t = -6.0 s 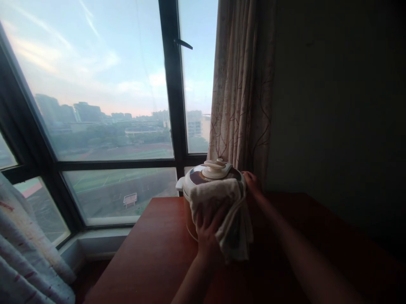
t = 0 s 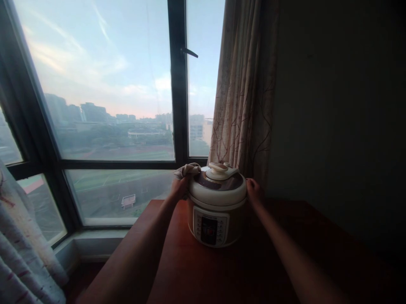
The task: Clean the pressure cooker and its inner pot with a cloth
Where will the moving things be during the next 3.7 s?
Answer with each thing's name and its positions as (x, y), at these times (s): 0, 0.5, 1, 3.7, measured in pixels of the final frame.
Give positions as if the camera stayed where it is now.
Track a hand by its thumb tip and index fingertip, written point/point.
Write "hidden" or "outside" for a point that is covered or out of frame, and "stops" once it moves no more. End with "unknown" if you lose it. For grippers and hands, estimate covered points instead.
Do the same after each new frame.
pale patterned cleaning cloth: hidden (187, 172) (179, 183) hidden
brown and cream pressure cooker body: (216, 221) (216, 221) (216, 235) (216, 239)

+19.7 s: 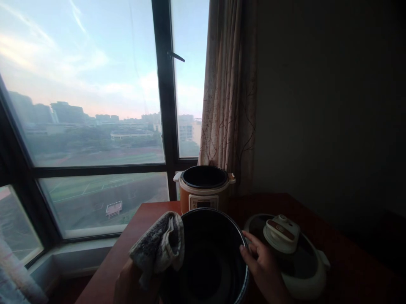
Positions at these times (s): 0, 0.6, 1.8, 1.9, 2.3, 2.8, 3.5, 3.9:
pale patterned cleaning cloth: (160, 243) (165, 240) hidden hidden (181, 232) (237, 277) (210, 259) (230, 267)
right hand: (240, 243)/(240, 232) (236, 242)/(236, 233) (246, 232)/(243, 227) (244, 232)/(241, 225) (241, 238)/(238, 230) (241, 238)/(235, 230) (232, 242)/(221, 240) (258, 269)/(248, 258)

